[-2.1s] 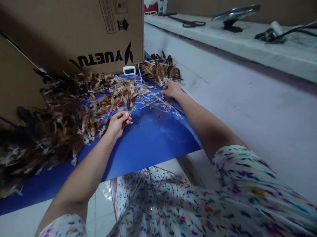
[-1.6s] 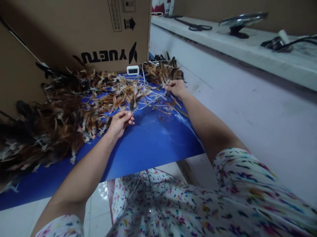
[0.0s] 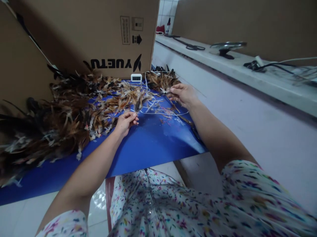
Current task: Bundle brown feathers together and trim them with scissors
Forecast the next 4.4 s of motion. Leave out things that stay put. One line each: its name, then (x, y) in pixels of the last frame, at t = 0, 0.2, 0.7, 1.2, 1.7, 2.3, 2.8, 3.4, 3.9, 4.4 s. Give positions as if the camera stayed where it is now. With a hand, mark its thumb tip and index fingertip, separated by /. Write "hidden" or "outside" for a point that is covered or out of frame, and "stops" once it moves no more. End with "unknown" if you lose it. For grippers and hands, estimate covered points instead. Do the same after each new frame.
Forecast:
small bundle of brown feathers: (138, 105) (136, 105) (133, 105) (132, 104) (133, 104) (134, 104) (140, 107) (145, 111) stops
long white string: (167, 115) (166, 115) (180, 112) stops
left hand: (138, 114)/(136, 116) (137, 112)/(135, 116) (135, 111)/(133, 114) (134, 111)/(132, 114) (135, 111)/(133, 114) (136, 111)/(133, 114) (141, 116)/(137, 118) (145, 119)/(139, 119) stops
right hand: (168, 89)/(172, 89) (166, 86)/(170, 87) (122, 96)/(122, 89) (152, 108)/(153, 109) (157, 109)/(156, 111) (149, 111)/(150, 109) (146, 112)/(148, 111) (144, 113)/(147, 115) (144, 115)/(146, 117) (143, 117)/(147, 118)

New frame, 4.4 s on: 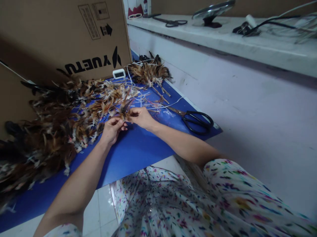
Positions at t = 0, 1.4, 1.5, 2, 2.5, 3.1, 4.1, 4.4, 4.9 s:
small bundle of brown feathers: (124, 113) (125, 113) (125, 113) (125, 113) (119, 110) (110, 108) (108, 108) stops
left hand: (125, 121)/(123, 122) (126, 121)/(124, 122) (126, 121)/(124, 122) (125, 121)/(124, 122) (121, 119)/(120, 121) (113, 115)/(110, 118) (111, 115)/(111, 117) (111, 115)/(111, 117) (106, 113)/(106, 117)
right hand: (122, 120)/(129, 119) (122, 119)/(128, 121) (123, 119)/(128, 121) (123, 119)/(126, 120) (124, 120)/(124, 116) (128, 130)/(124, 132) (145, 99)/(145, 101) (140, 93)/(142, 95) (129, 99)/(128, 99)

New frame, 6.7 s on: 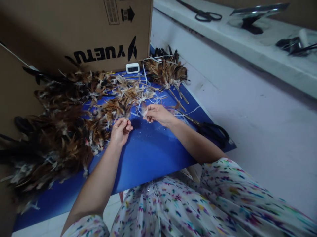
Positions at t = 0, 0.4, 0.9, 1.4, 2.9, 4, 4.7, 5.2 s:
small bundle of brown feathers: (126, 112) (128, 112) (131, 114) (128, 112) (128, 114) (138, 117) stops
brown feather with pale fluffy base: (145, 112) (139, 117) (137, 124) (135, 124) (133, 124) hidden hidden hidden
left hand: (128, 119)/(125, 122) (131, 121)/(128, 122) (133, 121)/(132, 123) (129, 118)/(128, 121) (130, 121)/(127, 122) (136, 124)/(135, 125) stops
right hand: (144, 115)/(146, 113) (140, 121)/(140, 114) (137, 126)/(136, 118) (142, 116)/(142, 117) (135, 128)/(137, 130) (136, 119)/(139, 121) (135, 121)/(138, 123) (135, 122)/(138, 124)

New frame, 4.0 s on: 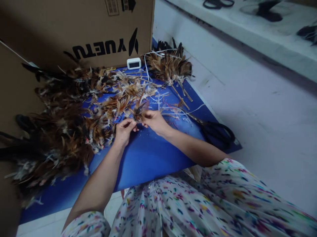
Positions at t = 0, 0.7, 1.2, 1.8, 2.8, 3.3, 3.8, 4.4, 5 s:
small bundle of brown feathers: (138, 115) (137, 116) (137, 116) (130, 111) (131, 111) (134, 113) stops
left hand: (136, 122)/(135, 123) (138, 123)/(136, 124) (138, 123)/(136, 126) (132, 119)/(129, 121) (133, 120)/(131, 122) (135, 121)/(133, 122) stops
right hand: (136, 118)/(140, 120) (135, 120)/(139, 122) (136, 121)/(139, 123) (151, 116)/(149, 117) (147, 115)/(146, 116) (147, 113)/(144, 114) (146, 114)/(141, 116) (141, 119)/(140, 121) (143, 119)/(142, 119)

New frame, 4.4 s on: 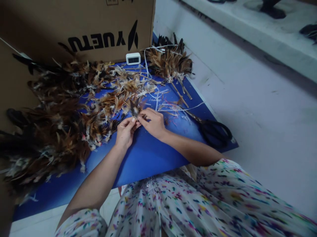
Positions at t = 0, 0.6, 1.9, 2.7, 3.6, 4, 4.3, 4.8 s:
small bundle of brown feathers: (135, 111) (134, 111) (136, 111) (138, 120) (142, 123) stops
left hand: (137, 119)/(135, 120) (135, 118)/(133, 119) (136, 118)/(135, 119) (139, 122)/(140, 127) (139, 122)/(139, 123) stops
right hand: (140, 116)/(138, 118) (142, 116)/(140, 116) (141, 117)/(139, 118) (140, 120)/(137, 124) (142, 119)/(140, 121) stops

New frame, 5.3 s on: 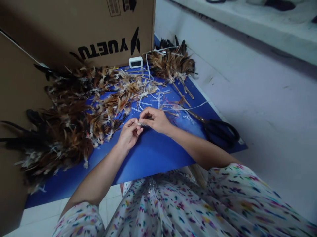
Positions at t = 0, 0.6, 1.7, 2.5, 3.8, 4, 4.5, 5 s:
left hand: (140, 121)/(136, 121) (137, 122)/(133, 120) (140, 121)/(134, 118) (142, 122)/(136, 120) (145, 125)/(140, 122) (146, 125)/(140, 122) stops

